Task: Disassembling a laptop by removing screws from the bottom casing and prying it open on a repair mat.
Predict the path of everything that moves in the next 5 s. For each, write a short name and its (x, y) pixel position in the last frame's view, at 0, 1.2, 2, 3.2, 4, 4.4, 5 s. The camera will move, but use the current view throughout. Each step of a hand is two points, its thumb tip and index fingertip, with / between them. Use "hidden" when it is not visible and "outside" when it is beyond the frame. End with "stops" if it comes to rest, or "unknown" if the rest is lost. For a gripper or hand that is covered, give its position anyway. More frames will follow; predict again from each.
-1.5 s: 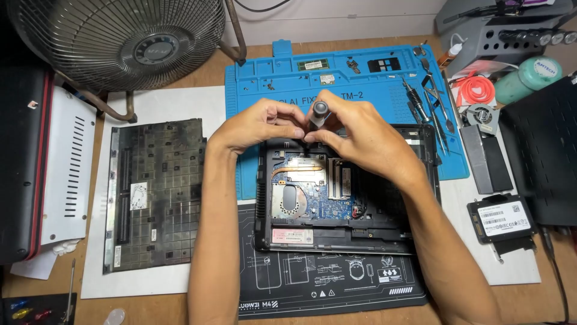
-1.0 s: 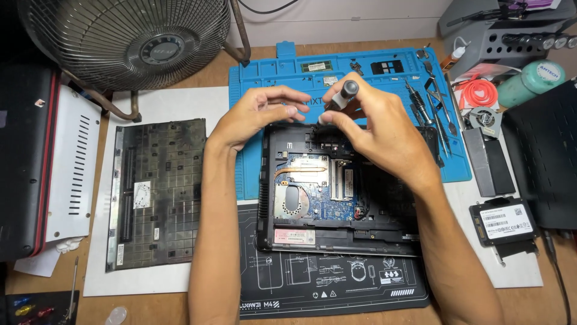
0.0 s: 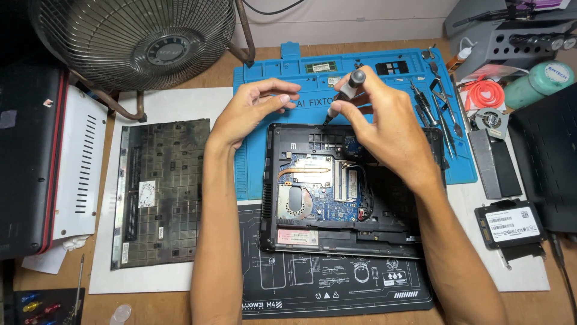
black laptop with exposed motherboard: (352, 189) (369, 191) (365, 197) (342, 205) (338, 197) (331, 193) (330, 192)
white and black precision screwdriver: (347, 91) (408, 250) (409, 276) (443, 170) (430, 127) (411, 113) (358, 54)
left hand: (291, 97)/(300, 90) (368, 126)/(346, 130) (372, 129)/(337, 132) (298, 146)/(284, 166) (288, 149)/(278, 165) (280, 156)/(273, 149) (263, 120)/(261, 116)
right hand: (334, 103)/(338, 92) (385, 262)/(393, 222) (416, 264)/(398, 255) (431, 172)/(438, 162) (417, 145)/(418, 132) (398, 131)/(400, 124) (347, 71)/(352, 66)

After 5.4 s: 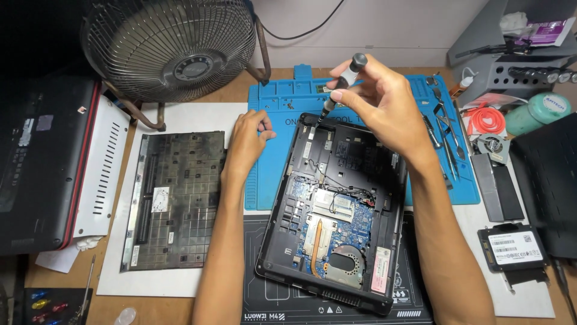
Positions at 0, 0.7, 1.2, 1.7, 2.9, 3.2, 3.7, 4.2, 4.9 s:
white and black precision screwdriver: (343, 84) (334, 88) (336, 79) (336, 78) (346, 78) (358, 79) (359, 85) (351, 83) (353, 92)
left hand: (273, 134)/(268, 132) (264, 133)/(264, 140) (294, 116)/(287, 115) (291, 116)/(286, 113) (300, 120)/(292, 117) (305, 114)/(309, 107) (311, 116)/(316, 115) (309, 116)/(315, 114) (306, 116)/(313, 115)
right hand: (334, 92)/(333, 77) (326, 100)/(323, 87) (328, 84)/(330, 67) (331, 82)/(333, 64) (335, 86)/(342, 66) (354, 82)/(358, 70) (355, 90)/(356, 77) (340, 85)/(361, 60) (344, 83)/(367, 75)

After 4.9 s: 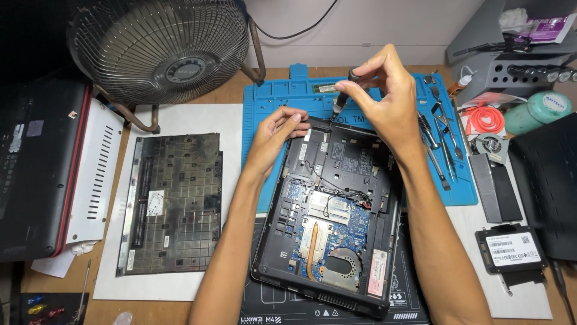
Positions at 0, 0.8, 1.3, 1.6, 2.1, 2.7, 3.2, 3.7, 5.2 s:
white and black precision screwdriver: (345, 93) (348, 92) (347, 90) (349, 89) (343, 88) (346, 89) (345, 86) (331, 93) (312, 94)
left hand: (299, 117)/(306, 116) (301, 117)/(308, 116) (302, 118)/(308, 118) (299, 118)/(306, 118) (295, 121)/(302, 123) (286, 117)/(292, 116) (289, 120)/(296, 120) (248, 110)/(256, 109) (291, 125)/(290, 116)
right hand: (336, 83)/(359, 75) (342, 78)/(364, 74) (350, 75)/(362, 68) (345, 74)/(365, 68) (350, 73)/(358, 71) (347, 77)/(361, 71) (339, 85)/(358, 67) (320, 96)/(326, 83) (312, 93)/(316, 79)

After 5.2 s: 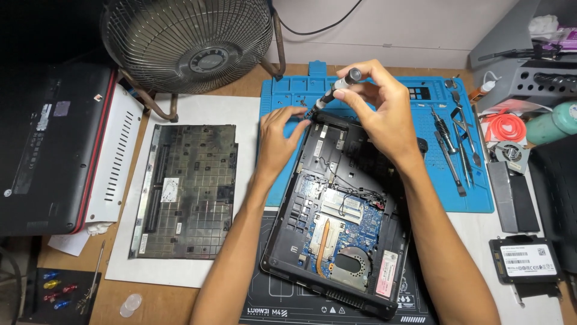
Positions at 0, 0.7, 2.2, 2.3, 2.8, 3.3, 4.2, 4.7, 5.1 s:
white and black precision screwdriver: (335, 90) (338, 89) (483, 105) (495, 110) (489, 112) (484, 113) (466, 108) stops
left hand: (309, 122)/(308, 112) (308, 122)/(307, 120) (376, 138)/(377, 137) (382, 141)/(382, 142) (424, 134)/(423, 135) (449, 111)/(456, 112) (448, 126)/(456, 119) (451, 127)/(459, 120) (457, 130)/(459, 116)
right hand: (336, 89)/(341, 76) (339, 90)/(345, 80) (475, 107)/(486, 94) (492, 111)/(497, 99) (486, 113)/(490, 100) (482, 114)/(485, 101) (469, 106)/(477, 82) (473, 106)/(467, 90) (469, 107)/(465, 93)

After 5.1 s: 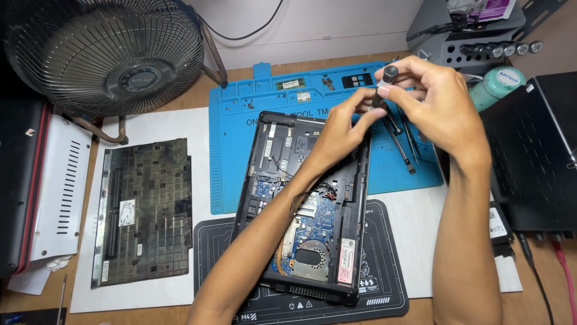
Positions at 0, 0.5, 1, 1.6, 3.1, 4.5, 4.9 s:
white and black precision screwdriver: (383, 88) (384, 89) (380, 88) (380, 91) (373, 80) (202, 103) (208, 100)
left hand: (384, 111)/(385, 98) (383, 115)/(374, 104) (372, 108)/(380, 104) (380, 114)/(377, 108) (366, 104)/(369, 97) (210, 119)/(214, 116) (217, 117)/(220, 113)
right hand: (381, 89)/(377, 76) (370, 95)/(388, 82) (372, 97)/(372, 74) (375, 99)/(385, 82) (372, 84)/(376, 67) (295, 130)/(293, 116) (296, 128)/(295, 113)

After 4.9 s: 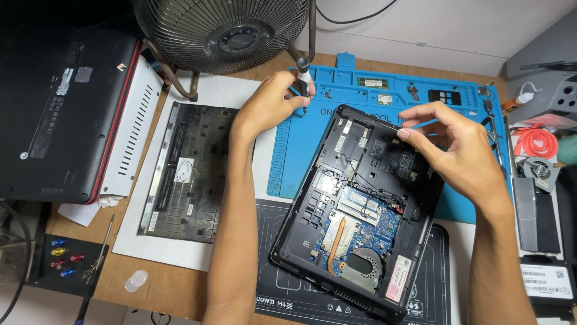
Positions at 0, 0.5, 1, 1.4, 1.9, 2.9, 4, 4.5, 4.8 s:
white and black precision screwdriver: (303, 79) (389, 88) (451, 102) (473, 98) (496, 93) (502, 93) (489, 105) (443, 151) (425, 133)
left hand: (305, 99)/(312, 96) (385, 111)/(395, 88) (406, 146)/(422, 95) (393, 129)/(399, 119) (403, 113)/(402, 121) (411, 118)/(411, 123) (412, 127)/(407, 131) (386, 137)/(382, 138) (390, 135)/(392, 118)
right hand: (401, 133)/(402, 118) (406, 127)/(410, 106) (435, 110)/(441, 100) (458, 101)/(466, 90) (484, 94)/(501, 79) (493, 92)/(515, 79) (473, 110)/(494, 95) (432, 159)/(429, 151) (429, 144)/(432, 147)

